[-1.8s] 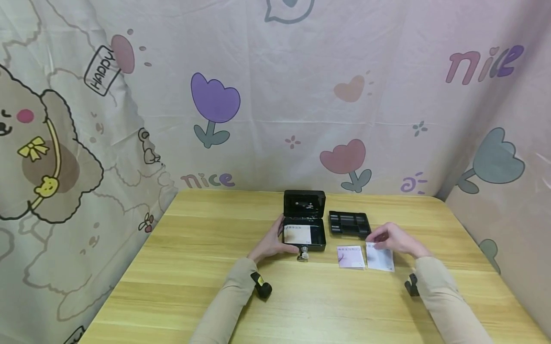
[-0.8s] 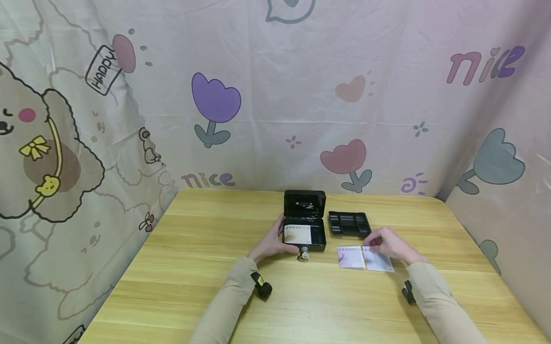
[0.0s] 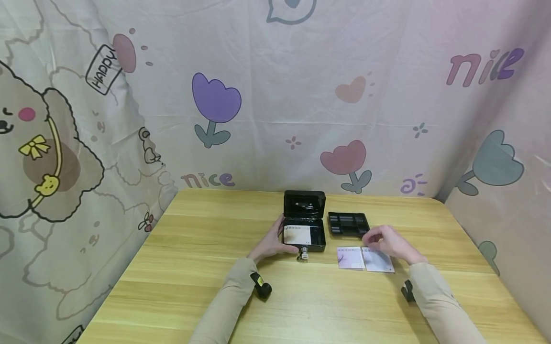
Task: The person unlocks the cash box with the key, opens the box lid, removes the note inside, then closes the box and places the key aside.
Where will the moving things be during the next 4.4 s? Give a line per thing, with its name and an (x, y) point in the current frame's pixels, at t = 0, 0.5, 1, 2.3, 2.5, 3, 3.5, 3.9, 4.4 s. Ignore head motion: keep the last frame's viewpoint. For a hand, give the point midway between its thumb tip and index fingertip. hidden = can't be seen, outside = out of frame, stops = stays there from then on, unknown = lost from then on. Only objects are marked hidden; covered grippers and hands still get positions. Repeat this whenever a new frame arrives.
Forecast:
right hand: (363, 247) (352, 239) (331, 234) (294, 231) stops

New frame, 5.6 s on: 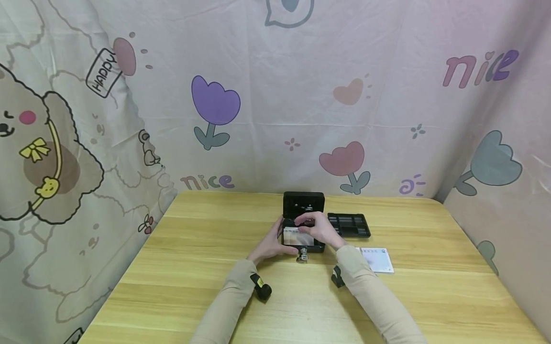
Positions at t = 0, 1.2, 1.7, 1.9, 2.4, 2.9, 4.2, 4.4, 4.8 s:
orange folded banknote: (300, 236) (303, 235) (306, 233) (310, 232) (345, 240) (380, 249) (404, 258) stops
right hand: (291, 228) (293, 229) (298, 225) (304, 221) (339, 230) (374, 238) (397, 250) stops

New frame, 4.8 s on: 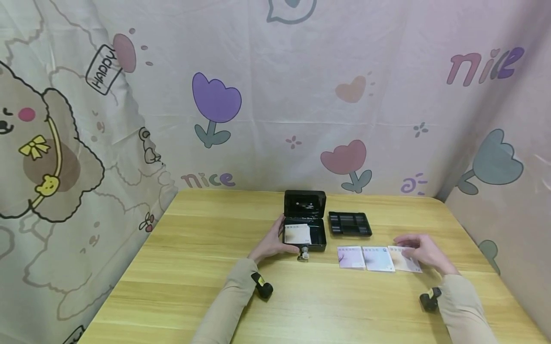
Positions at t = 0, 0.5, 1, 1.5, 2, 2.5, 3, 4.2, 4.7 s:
right hand: (396, 251) (396, 251) (392, 244) (361, 230) (316, 225) (292, 228) (288, 231) stops

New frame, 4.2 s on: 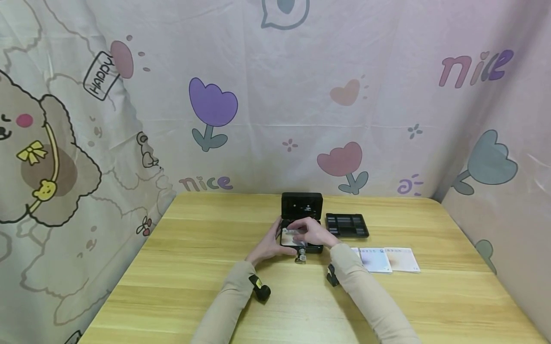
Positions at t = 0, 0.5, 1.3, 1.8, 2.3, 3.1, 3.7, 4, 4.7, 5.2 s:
orange folded banknote: (294, 237) (295, 237) (295, 236) (298, 235) (301, 230) (326, 229) (367, 239) (387, 244) (424, 250) (435, 256)
right hand: (285, 236) (285, 235) (287, 230) (287, 228) (292, 222) (319, 220) (360, 230) (381, 235) (416, 242) (428, 250)

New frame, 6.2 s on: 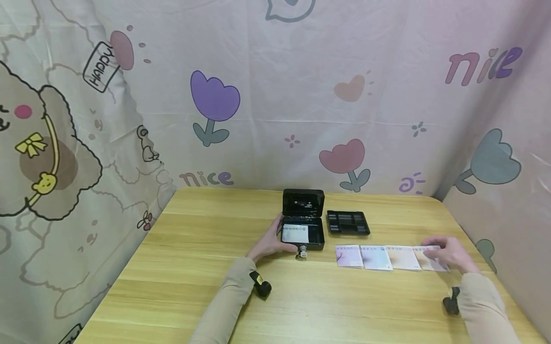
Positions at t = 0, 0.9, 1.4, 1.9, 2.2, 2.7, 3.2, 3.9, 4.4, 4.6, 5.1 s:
right hand: (424, 251) (401, 233) (332, 228) (298, 227) (293, 228) stops

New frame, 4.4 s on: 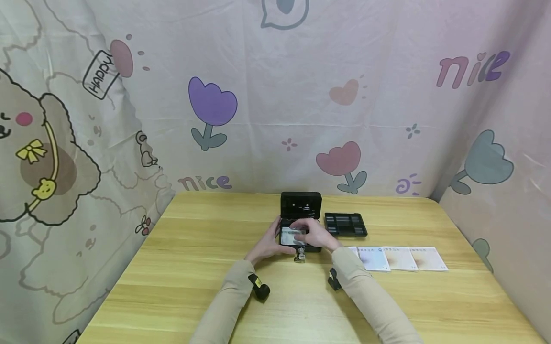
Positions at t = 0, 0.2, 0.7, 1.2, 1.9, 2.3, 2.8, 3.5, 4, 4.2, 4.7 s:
pale green folded banknote: (294, 236) (294, 236) (297, 236) (299, 235) (301, 228) (316, 234) (337, 254) (355, 275) (356, 283) stops
right hand: (287, 235) (286, 233) (288, 231) (289, 230) (296, 217) (310, 223) (330, 244) (346, 266) (346, 275) stops

